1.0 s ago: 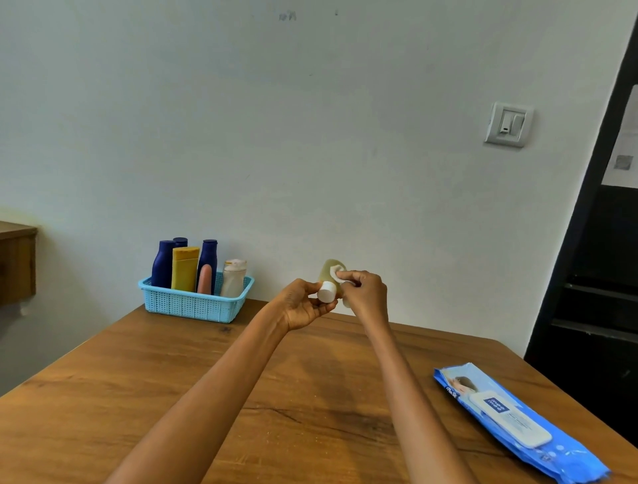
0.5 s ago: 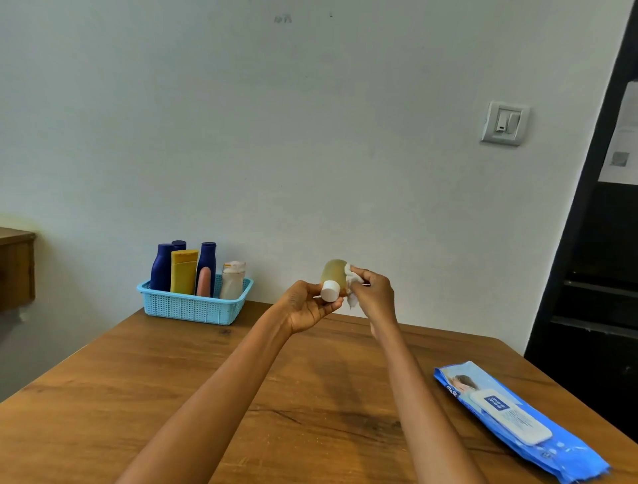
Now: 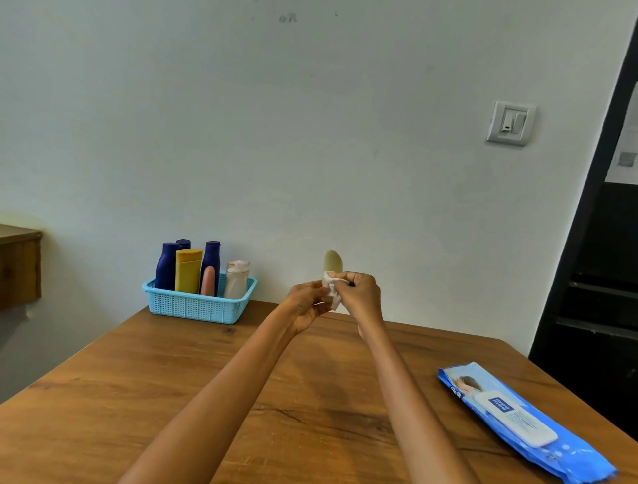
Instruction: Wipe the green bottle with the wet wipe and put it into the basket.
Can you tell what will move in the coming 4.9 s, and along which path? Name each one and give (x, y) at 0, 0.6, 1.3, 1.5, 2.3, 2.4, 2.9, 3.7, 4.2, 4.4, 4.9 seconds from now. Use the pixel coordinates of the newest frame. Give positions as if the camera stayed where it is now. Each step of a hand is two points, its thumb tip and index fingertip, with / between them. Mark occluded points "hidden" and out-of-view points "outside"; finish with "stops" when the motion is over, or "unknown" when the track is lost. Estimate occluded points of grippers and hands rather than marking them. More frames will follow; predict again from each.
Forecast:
small green bottle with white cap: (333, 269) (350, 282) (344, 285) (335, 284) (337, 280) (345, 283) (357, 291) (326, 270) (325, 268) (324, 266) (322, 262)
crumpled white wet wipe: (334, 289) (351, 271) (353, 275) (347, 295) (342, 266) (351, 262) (346, 278) (336, 304) (336, 307) (336, 303) (342, 284)
left hand: (330, 290)/(336, 286) (342, 294)/(349, 293) (341, 301)/(343, 298) (335, 299)/(336, 298) (339, 294)/(340, 290) (345, 298)/(347, 294) (354, 313)/(356, 302) (339, 289)/(324, 275) (335, 287)/(318, 268) (334, 286)/(318, 269) (333, 281)/(317, 271)
right hand: (338, 281)/(331, 274) (362, 276)/(356, 265) (360, 284)/(353, 266) (354, 289)/(345, 280) (350, 281)/(338, 266) (361, 280)/(347, 263) (377, 293)/(363, 277) (339, 291)/(332, 294) (330, 292)/(329, 293) (331, 286)/(328, 290) (349, 271)/(339, 270)

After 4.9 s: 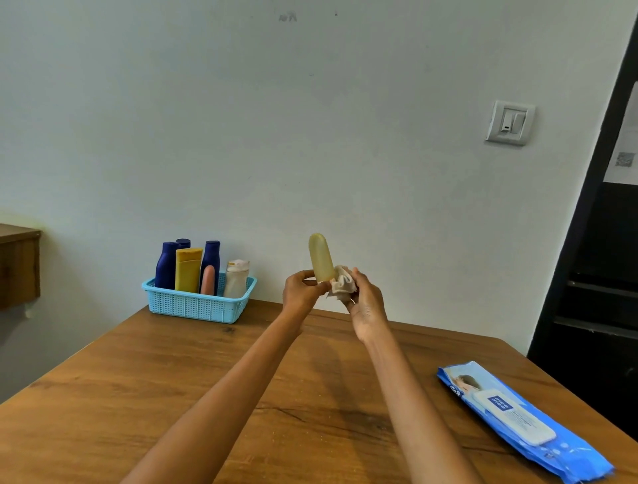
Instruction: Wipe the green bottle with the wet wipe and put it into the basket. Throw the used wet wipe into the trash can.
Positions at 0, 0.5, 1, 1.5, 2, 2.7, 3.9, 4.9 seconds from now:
small green bottle with white cap: (322, 261) (322, 262) (320, 262) (320, 259) (248, 245) (234, 270) (229, 282) (229, 282)
crumpled white wet wipe: (342, 283) (332, 302) (337, 301) (335, 296) (285, 281) (242, 282) (267, 276) outside
left hand: (333, 281)/(317, 271) (328, 284)/(312, 267) (335, 280)/(323, 274) (333, 282)/(315, 268) (256, 262)/(240, 248) (227, 276)/(226, 263) (263, 272)/(258, 263) outside
right hand: (349, 271)/(339, 270) (330, 294)/(327, 293) (338, 290)/(334, 286) (333, 285)/(328, 285) (281, 272)/(281, 268) (242, 273)/(237, 273) (267, 268)/(268, 268) outside

